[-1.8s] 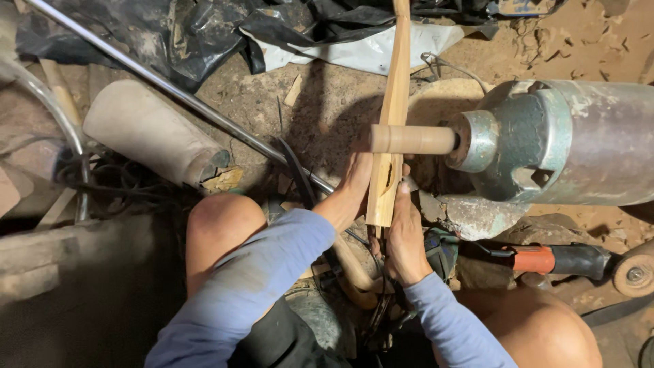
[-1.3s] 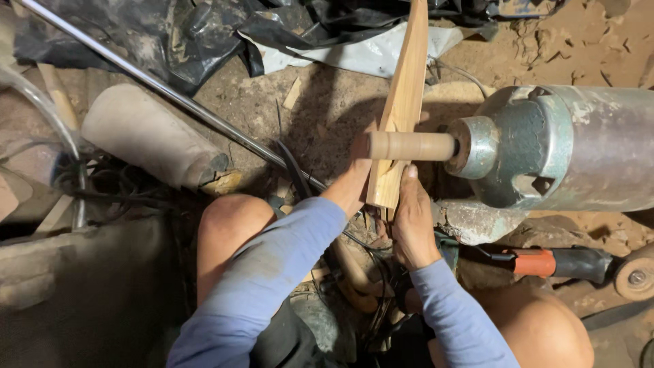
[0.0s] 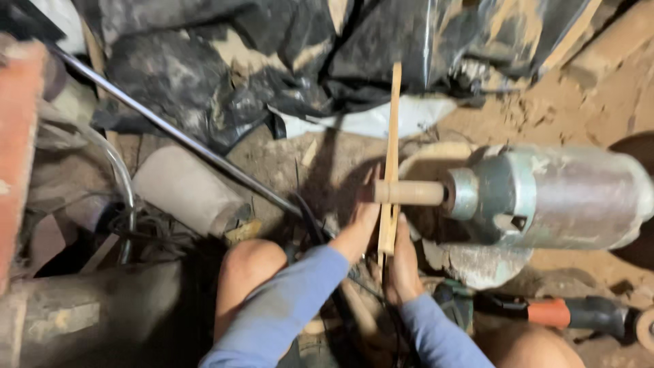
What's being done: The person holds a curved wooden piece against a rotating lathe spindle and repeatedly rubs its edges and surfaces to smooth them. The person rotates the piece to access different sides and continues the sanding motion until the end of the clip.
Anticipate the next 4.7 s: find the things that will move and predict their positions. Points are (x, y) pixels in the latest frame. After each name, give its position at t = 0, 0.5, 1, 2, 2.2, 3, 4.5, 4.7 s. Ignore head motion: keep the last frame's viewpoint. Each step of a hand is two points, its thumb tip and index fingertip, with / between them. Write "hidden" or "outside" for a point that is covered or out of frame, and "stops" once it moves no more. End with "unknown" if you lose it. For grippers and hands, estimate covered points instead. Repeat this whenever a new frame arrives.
curved wooden sheath: (391, 169) (391, 149) (392, 171) (358, 126) (361, 126) (366, 137) (373, 142) (371, 132)
left hand: (379, 171)/(380, 168) (385, 144)/(378, 128) (379, 184)/(400, 190) (348, 124)/(365, 125) (348, 124)/(362, 120) (353, 140)/(368, 135) (354, 139)/(381, 137) (351, 134)/(376, 131)
right hand: (405, 223)/(377, 235) (405, 190)/(375, 204) (403, 230)/(374, 252) (388, 190)/(371, 213) (389, 189)/(372, 209) (394, 204)/(373, 228) (399, 204)/(379, 229) (403, 194)/(386, 216)

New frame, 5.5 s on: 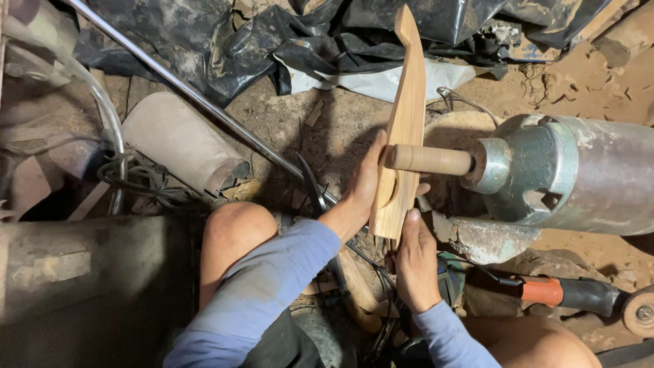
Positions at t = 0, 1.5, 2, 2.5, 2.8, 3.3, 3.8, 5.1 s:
curved wooden sheath: (405, 133) (394, 202) (398, 228) (403, 161) (405, 144) (399, 188) (397, 233) (403, 206)
left hand: (379, 133)/(415, 149) (383, 166)/(409, 187) (390, 172)/(421, 197) (393, 111)/(422, 132) (394, 103)/(419, 115) (393, 139)/(414, 159) (388, 186)/(423, 201) (406, 170)/(430, 179)
right hand: (416, 214)/(388, 217) (409, 221)/(383, 222) (421, 254)/(397, 257) (418, 182)/(394, 199) (422, 167)/(398, 187) (416, 209)/(388, 224) (414, 261)/(386, 259) (419, 238)/(397, 235)

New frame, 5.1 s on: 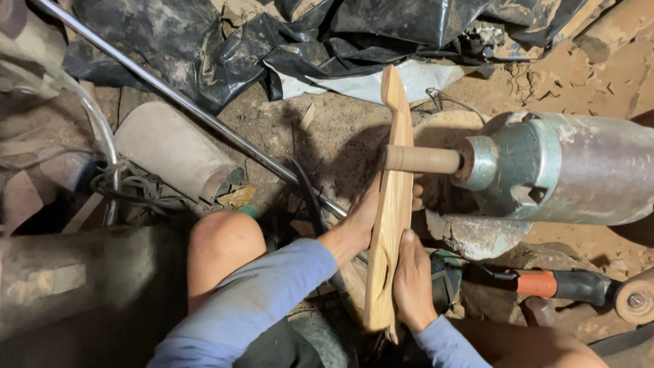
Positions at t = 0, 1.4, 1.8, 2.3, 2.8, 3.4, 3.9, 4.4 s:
curved wooden sheath: (392, 204) (385, 182) (378, 230) (394, 167) (387, 180) (380, 235) (375, 255) (369, 262)
left hand: (393, 169)/(418, 176) (372, 141)/(392, 175) (370, 192)/(395, 224) (384, 130)/(413, 137) (385, 133)/(406, 144) (372, 197)/(398, 216) (353, 242)/(353, 236) (348, 257)/(347, 249)
right hand: (409, 235)/(388, 233) (396, 199)/(373, 218) (393, 254)/(366, 271) (410, 187)/(390, 187) (406, 192)/(384, 193) (395, 256)/(369, 264) (389, 247)/(369, 266) (383, 253)/(363, 273)

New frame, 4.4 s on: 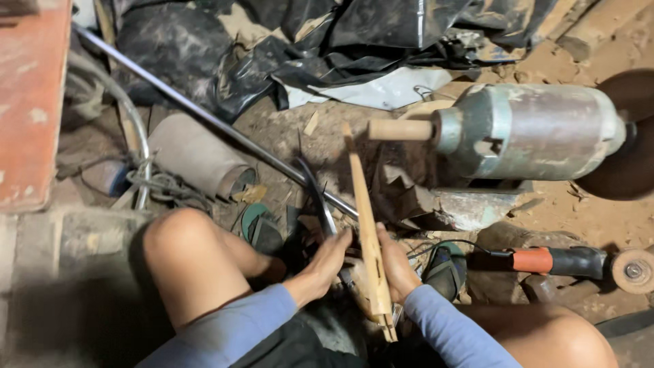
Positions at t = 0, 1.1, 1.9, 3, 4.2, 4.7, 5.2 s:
curved wooden sheath: (368, 233) (349, 216) (373, 180) (384, 202) (398, 182) (399, 171) (403, 220)
green electric motor with sanding spindle: (527, 133) (527, 133) (515, 139) (524, 137) stops
left hand: (350, 231)/(350, 230) (359, 182)/(357, 197) (388, 168)/(380, 163) (400, 187)/(392, 179) (381, 145)/(405, 162) (387, 132)/(403, 149) (396, 183)/(418, 201)
right hand: (380, 225)/(363, 244) (412, 248)/(417, 249) (514, 202)/(515, 203) (519, 192)/(517, 190) (410, 188)/(390, 199) (410, 177)/(392, 190) (418, 229)/(397, 242)

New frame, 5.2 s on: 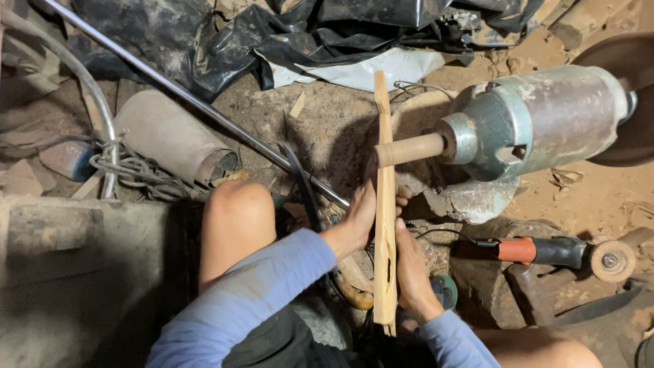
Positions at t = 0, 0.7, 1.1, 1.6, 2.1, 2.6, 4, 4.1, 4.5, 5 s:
curved wooden sheath: (385, 210) (384, 177) (385, 156) (382, 204) (384, 234) (383, 232) (347, 259) (341, 244) (363, 200) (321, 187)
left hand: (379, 170)/(402, 189) (367, 181)/(370, 171) (373, 163)/(391, 164) (365, 221)/(371, 209) (366, 253)/(374, 239) (365, 249)/(369, 235) (352, 218)/(365, 210) (342, 195)/(361, 203) (353, 183)/(337, 170) (304, 158)/(315, 155)
right hand: (402, 220)/(379, 232) (399, 180)/(377, 192) (402, 161)/(384, 173) (400, 220)/(381, 228) (399, 253)/(380, 255) (399, 251)/(381, 253) (382, 252)/(365, 243) (381, 254)/(365, 238) (361, 257)/(366, 217) (349, 271)/(358, 217)

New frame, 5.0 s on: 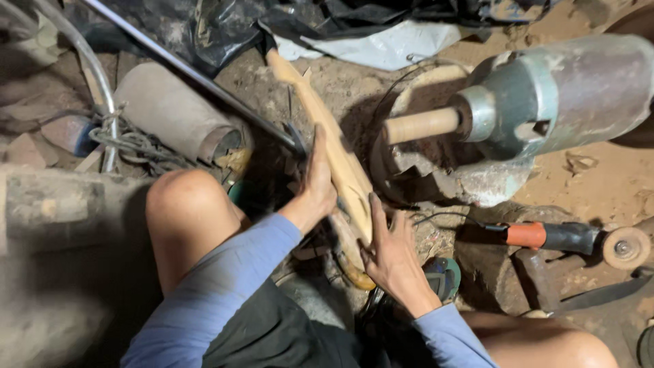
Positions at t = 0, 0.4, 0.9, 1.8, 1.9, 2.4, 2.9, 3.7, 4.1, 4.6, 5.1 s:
curved wooden sheath: (335, 164) (360, 166) (374, 148) (381, 172) (384, 193) (379, 257) (383, 228) (384, 234) (386, 233) (391, 250) (386, 243)
left hand: (318, 133)/(328, 131) (341, 137)/(354, 133) (356, 111)/(360, 106) (364, 150)/(375, 150) (375, 163)/(384, 164) (384, 232)/(381, 215) (387, 195)/(384, 179) (392, 205)/(387, 189) (397, 201)/(389, 182) (401, 219)/(392, 198) (394, 213)/(387, 195)
right hand: (363, 249)/(374, 194) (363, 237)/(375, 200) (367, 200)/(374, 167) (364, 241)/(372, 210) (365, 262)/(371, 232) (370, 278)/(379, 241) (376, 241)/(383, 206) (380, 253)/(386, 220) (385, 248)/(385, 216) (385, 268)/(385, 235) (385, 258)/(385, 226)

